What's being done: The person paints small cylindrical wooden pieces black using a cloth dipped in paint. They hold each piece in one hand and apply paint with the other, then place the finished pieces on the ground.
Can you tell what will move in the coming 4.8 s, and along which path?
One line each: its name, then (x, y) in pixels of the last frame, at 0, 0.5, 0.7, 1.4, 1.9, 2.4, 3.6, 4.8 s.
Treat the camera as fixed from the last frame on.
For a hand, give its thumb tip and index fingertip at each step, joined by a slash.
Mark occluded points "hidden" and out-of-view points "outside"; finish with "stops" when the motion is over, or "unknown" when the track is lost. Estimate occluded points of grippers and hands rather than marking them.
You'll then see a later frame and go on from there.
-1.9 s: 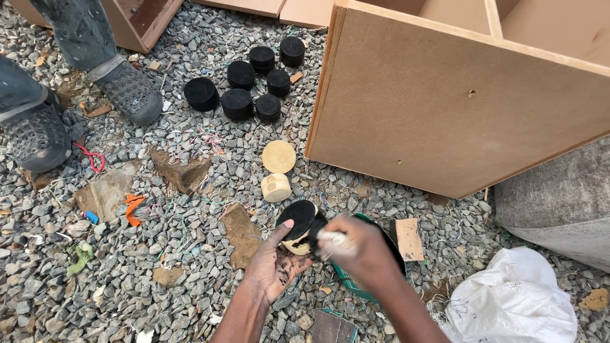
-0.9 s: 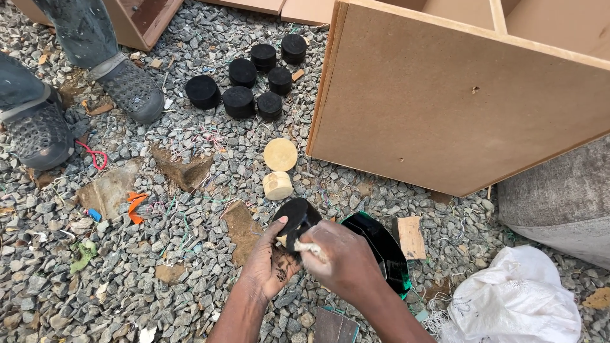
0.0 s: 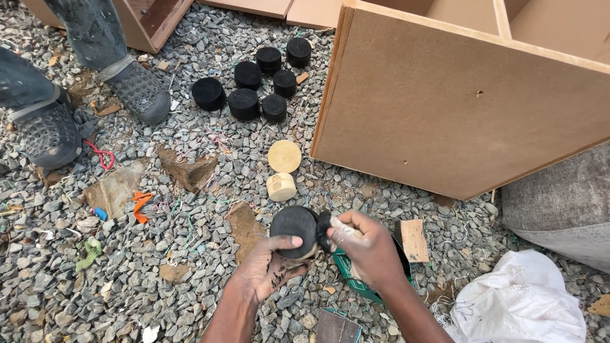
paint-stained cloth: (335, 230) (318, 245) (339, 222) (331, 224) (330, 241) (325, 238) (332, 232) (331, 242)
left hand: (299, 244)/(303, 238) (288, 225)/(291, 233) (300, 237)/(303, 241) (289, 233)/(304, 241) (290, 230)/(304, 237) (296, 221)/(310, 232) (289, 227)/(290, 232) (296, 224)/(302, 233)
right hand: (332, 235)/(331, 235) (314, 254)/(311, 243) (334, 229)/(335, 211) (327, 227)/(325, 221) (327, 253)/(322, 245) (320, 247)/(318, 239) (330, 239)/(326, 219) (324, 250)/(322, 243)

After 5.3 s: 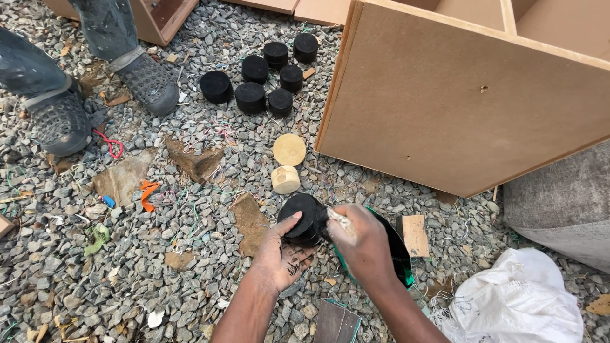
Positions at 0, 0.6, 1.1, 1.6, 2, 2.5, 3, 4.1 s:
black-painted wooden cylinder: (302, 219) (291, 214) (299, 218) (301, 213) (318, 225) (333, 241) (322, 240) (320, 237)
paint-stained cloth: (336, 222) (310, 241) (327, 230) (334, 227) (374, 238) (367, 253) (375, 256) (380, 252)
left hand: (299, 216)/(304, 225) (284, 211)/(291, 218) (291, 212)/(299, 226) (297, 209)/(305, 227) (322, 224)/(306, 227) (333, 241)/(318, 239) (320, 243)/(302, 234) (313, 230)/(308, 235)
right hand: (331, 227)/(331, 217) (308, 247)/(308, 237) (320, 235)/(322, 236) (330, 234)/(328, 231) (373, 248)/(380, 238) (371, 264)/(372, 252) (380, 252)/(378, 256) (381, 242)/(376, 248)

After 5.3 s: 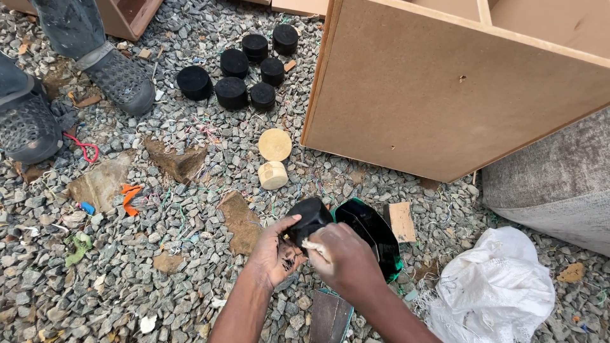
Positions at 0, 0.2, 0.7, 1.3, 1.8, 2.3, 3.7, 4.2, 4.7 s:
black-painted wooden cylinder: (310, 220) (312, 228) (317, 231) (304, 225) (311, 226) (311, 228) (292, 206) (306, 235) (293, 209)
paint-stained cloth: (315, 248) (341, 224) (353, 215) (337, 227) (344, 211) (343, 213) (311, 238) (343, 212) (321, 223)
left hand: (298, 221)/(295, 225) (301, 227)/(302, 226) (303, 217)/(315, 229) (301, 222)/(304, 228) (307, 225)/(305, 228) (302, 231)/(304, 233) (286, 209)/(291, 220) (296, 235)/(299, 233) (286, 210)/(295, 221)
right hand: (313, 256)/(310, 239) (337, 231)/(335, 213) (346, 211)/(353, 216) (332, 232)/(335, 230) (339, 212)/(340, 214) (339, 214)/(343, 220) (305, 246)/(306, 243) (336, 212)/(336, 216) (314, 229)/(317, 226)

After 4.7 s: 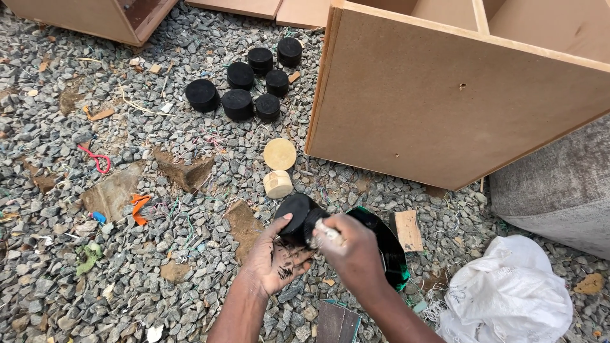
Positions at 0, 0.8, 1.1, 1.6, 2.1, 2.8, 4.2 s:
black-painted wooden cylinder: (297, 218) (297, 219) (288, 225) (284, 259) (310, 317) (316, 217) (187, 130)
paint-stained cloth: (325, 232) (344, 211) (337, 216) (354, 250) (402, 318) (342, 141) (269, 171)
left hand: (290, 219)/(300, 229) (292, 216)/(305, 232) (285, 227)/(285, 235) (295, 266)/(244, 269) outside/(284, 300) (325, 248)/(278, 169) (231, 168)/(226, 182)
right hand: (318, 238)/(321, 235) (342, 209)/(341, 214) (335, 214)/(335, 220) (351, 252)/(349, 248) (395, 321)/(409, 310) (341, 137)/(345, 152) (273, 163)/(274, 168)

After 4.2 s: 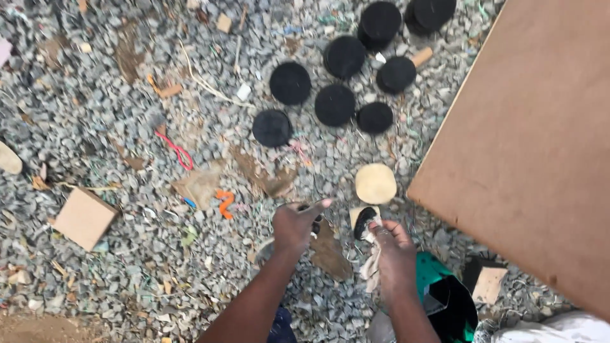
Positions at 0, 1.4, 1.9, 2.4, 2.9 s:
paint-stained cloth: (369, 232) (442, 312) (427, 286) (443, 314) (435, 314)
unpainted wooden cylinder: (356, 216) outside outside outside outside
left hand: (324, 208)/(317, 219) outside/(406, 342) outside/(396, 338) outside/(396, 341) outside
right hand: (375, 225)/(374, 225) (441, 319)/(446, 304) (427, 294)/(430, 286) (450, 315)/(441, 313) (439, 318)/(442, 305)

